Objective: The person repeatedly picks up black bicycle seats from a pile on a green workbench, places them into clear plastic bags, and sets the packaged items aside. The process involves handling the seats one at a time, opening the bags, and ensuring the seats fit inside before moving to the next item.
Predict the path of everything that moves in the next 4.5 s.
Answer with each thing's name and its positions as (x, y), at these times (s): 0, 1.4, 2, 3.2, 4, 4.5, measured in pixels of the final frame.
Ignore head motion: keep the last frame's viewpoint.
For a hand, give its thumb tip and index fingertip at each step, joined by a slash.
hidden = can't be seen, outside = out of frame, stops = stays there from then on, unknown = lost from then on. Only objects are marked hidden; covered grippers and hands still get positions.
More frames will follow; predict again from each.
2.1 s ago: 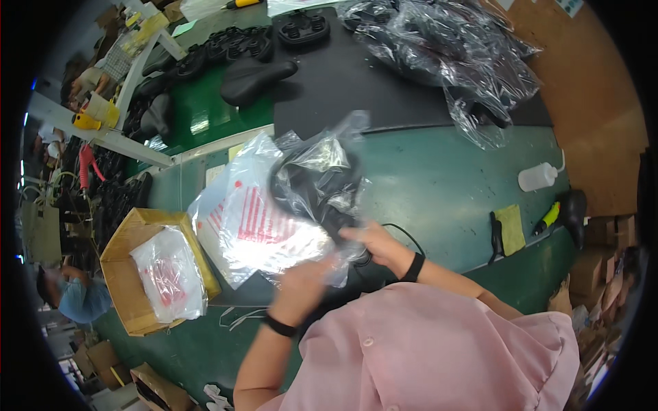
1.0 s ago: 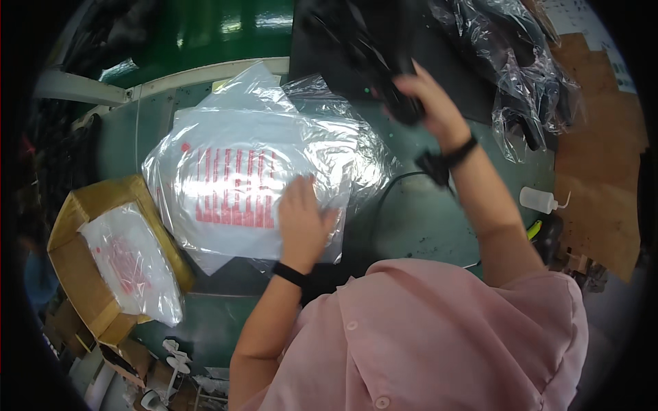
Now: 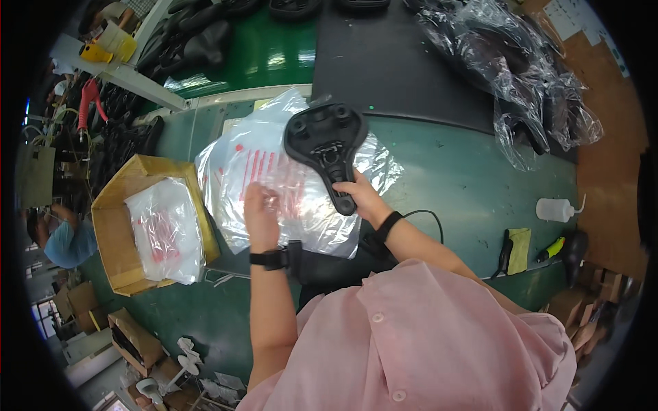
black bicycle seat: (328, 147) (469, 66) hidden (504, 196) stops
black bicycle seat: hidden hidden hidden (327, 154) (305, 201) (374, 136)
clear plastic bag with red print: (293, 190) (468, 70) hidden (500, 196) stops
clear plastic bag with red print: hidden (288, 189) (288, 189) (285, 175) (318, 170) (381, 156)
left hand: (260, 190)/(265, 189) (356, 232)/(359, 206) (310, 207)/(308, 182) (330, 197)/(325, 198) (258, 186)/(266, 179) (412, 294)/(434, 283)
right hand: (334, 187)/(336, 170) (469, 100)/(463, 91) (256, 46)/(248, 28) (345, 198)/(339, 183) (361, 211)/(348, 189) (397, 173)/(395, 160)

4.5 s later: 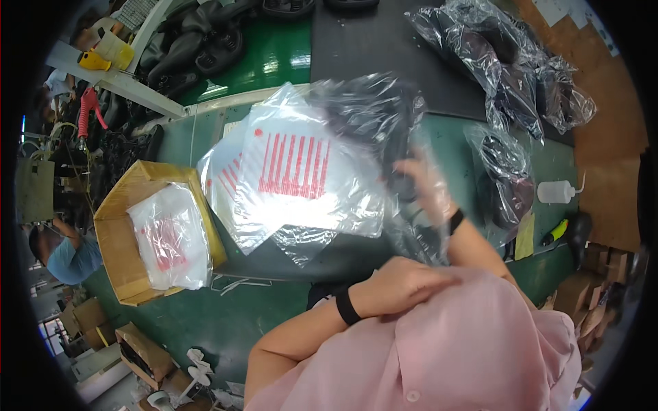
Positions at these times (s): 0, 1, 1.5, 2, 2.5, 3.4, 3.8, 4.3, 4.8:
black bicycle seat: (506, 180) (562, 37) hidden hidden hidden hidden hidden hidden hidden
black bicycle seat: (219, 51) (219, 51) (231, 40) (338, 44) (403, 159) (442, 173) (428, 181) (423, 170) (357, 139)
clear plastic bag with red print: (502, 178) (562, 37) hidden hidden hidden hidden hidden hidden hidden
clear plastic bag with red print: (300, 166) (313, 170) (309, 168) (312, 170) (296, 162) (290, 179) (291, 176) (286, 176) (300, 196)
left hand: (425, 281)/(446, 268) (297, 181)/(301, 177) (291, 187)/(296, 183) (287, 181)/(288, 175) (306, 172)/(291, 156) (331, 199)/(324, 198) (354, 200)/(354, 194) (340, 189)/(340, 193) (242, 196)/(244, 192)
right hand: (403, 163)/(400, 151) (600, 68)/(597, 65) (250, 47)/(244, 41) (389, 57)/(387, 55) (431, 167)/(428, 146) (449, 192)/(438, 189) (427, 209)/(427, 193) (424, 211)/(414, 193) (367, 182)/(373, 159)

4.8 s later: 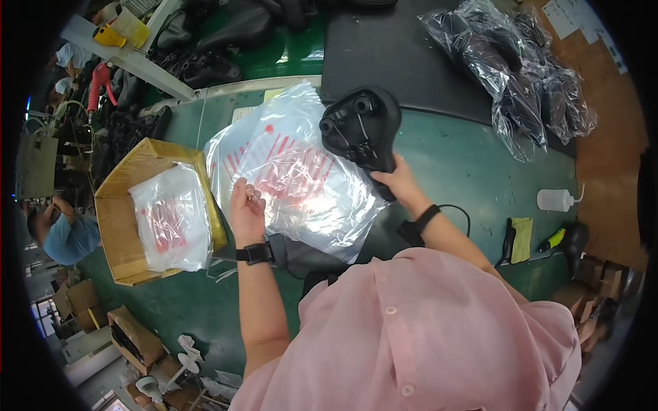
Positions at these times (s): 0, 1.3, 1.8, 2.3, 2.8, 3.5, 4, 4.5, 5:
black bicycle seat: (363, 132) (313, 190) (345, 165) (495, 72) hidden hidden hidden hidden hidden
black bicycle seat: hidden hidden hidden (309, 5) (309, 5) (304, 5) (321, 2) (441, 85) (408, 176)
clear plastic bag with red print: (303, 185) (315, 181) (358, 173) (494, 83) hidden hidden hidden hidden hidden
left hand: (246, 182)/(249, 179) (314, 201)/(315, 194) (402, 233)/(403, 231) (359, 299)/(375, 285) (317, 257)/(331, 253) (320, 257)/(335, 256) (315, 256)/(328, 255) (311, 235)/(313, 232) (370, 235)/(359, 198)
right hand: (371, 175)/(377, 153) (363, 202)/(353, 184) (353, 211)/(361, 194) (497, 106)/(487, 100) (259, 27)/(247, 42) outside (307, 19)/(327, 13) (467, 71)/(462, 66) (397, 216)/(396, 202)

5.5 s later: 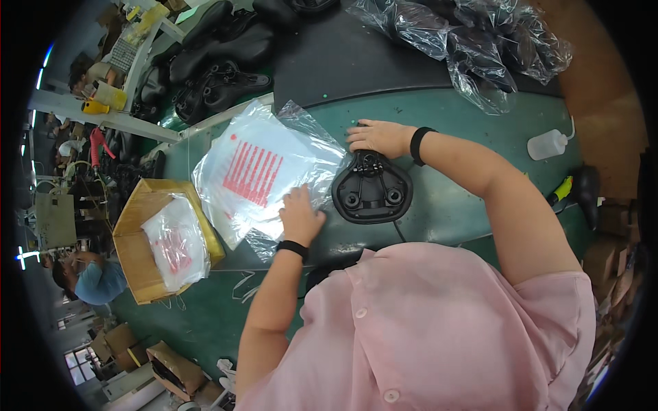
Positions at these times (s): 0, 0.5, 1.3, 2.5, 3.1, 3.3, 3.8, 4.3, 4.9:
black bicycle seat: (370, 185) (391, 180) (292, 205) hidden hidden hidden hidden hidden hidden
black bicycle seat: (230, 84) (230, 84) (230, 84) (224, 84) (300, 93) (371, 120) (366, 151) (272, 191) (317, 114)
clear plastic bag with red print: hidden hidden hidden (249, 166) (249, 166) (250, 171) (250, 177) (255, 177) (284, 114)
left hand: (314, 212)/(305, 189) (315, 196)/(309, 201) (242, 189)/(247, 188) (329, 228)/(317, 200) (325, 215)/(317, 190) (304, 203)/(305, 197) (294, 191)/(297, 195) (240, 197)/(246, 196) (365, 233)/(380, 207)
right hand: (375, 151)/(356, 149) (415, 211)/(405, 201) (335, 204)/(317, 184) (260, 95)/(262, 78) (370, 124)/(336, 148) (400, 173)/(408, 148) (385, 184)/(384, 178) (327, 196)/(313, 179) (343, 140)/(357, 128)

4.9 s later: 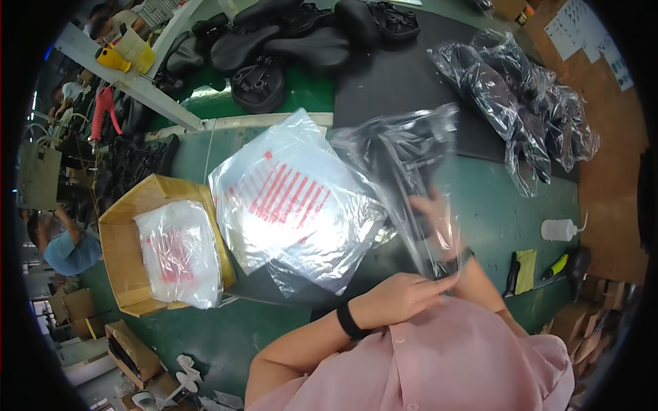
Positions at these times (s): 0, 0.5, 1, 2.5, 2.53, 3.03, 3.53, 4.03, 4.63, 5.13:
black bicycle seat: (313, 49) (313, 49) (317, 47) (445, 171) (445, 170) (444, 182) (362, 188) (350, 252) (396, 193) hidden
black bicycle seat: (258, 85) (258, 85) (258, 85) (258, 85) (258, 85) (258, 85) (258, 85) (258, 85) (258, 85) (307, 77)
clear plastic bag with red print: (298, 200) (298, 200) (298, 200) (295, 202) (296, 201) (311, 211) (325, 224) (348, 228) (407, 212) hidden
left hand: (430, 305)/(449, 285) (339, 263)/(341, 252) (337, 264)/(340, 259) (346, 230)/(342, 230) (345, 229)/(340, 231) (347, 229)/(338, 235) (311, 230)/(311, 229) (290, 223)/(302, 222) (434, 310)/(455, 289) (338, 259)/(338, 246)
right hand: (411, 199)/(418, 184) (329, 65)/(321, 88) (325, 49)/(311, 60) (455, 218)/(468, 190) (454, 218)/(465, 192) (432, 216)/(425, 204) (370, 231)/(378, 206) (392, 260)/(386, 236) (410, 225)/(412, 204) (338, 79)/(345, 80)

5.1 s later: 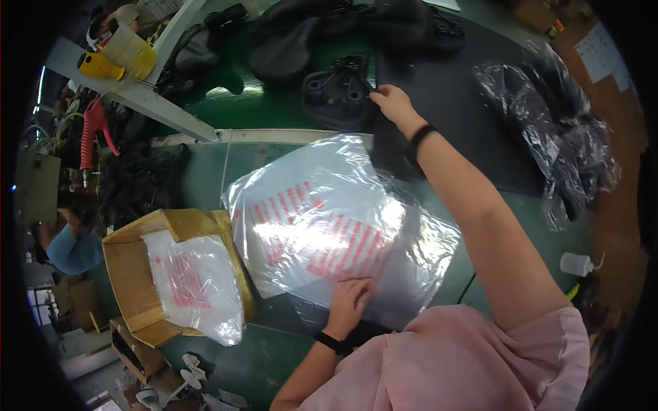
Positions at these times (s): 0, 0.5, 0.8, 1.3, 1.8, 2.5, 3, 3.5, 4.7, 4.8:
black bicycle seat: (338, 96) (432, 158) (445, 223) (444, 236) (509, 301) (459, 274) (406, 252) (432, 236) (563, 135) (583, 130)
clear plastic bag with red print: (355, 252) (356, 247) (334, 238) (345, 245) (347, 246) (351, 257) (351, 267) (383, 294) (559, 145) (583, 133)
left hand: (367, 295)/(367, 282) (363, 290)/(368, 279) (341, 262)/(339, 250) (397, 286)/(398, 269) (398, 277)/(395, 273) (381, 273)/(375, 275) (384, 272)/(385, 270) (337, 268)/(345, 263) (397, 312)/(397, 291) (366, 301)/(365, 285)
right hand: (369, 95)/(375, 95) (462, 157)/(464, 147) (483, 243)/(484, 224) (468, 250)/(471, 215) (515, 311)/(475, 320) (464, 298)/(462, 277) (412, 277)/(410, 250) (438, 275)/(448, 239) (550, 162)/(540, 153) (532, 115)/(520, 111)

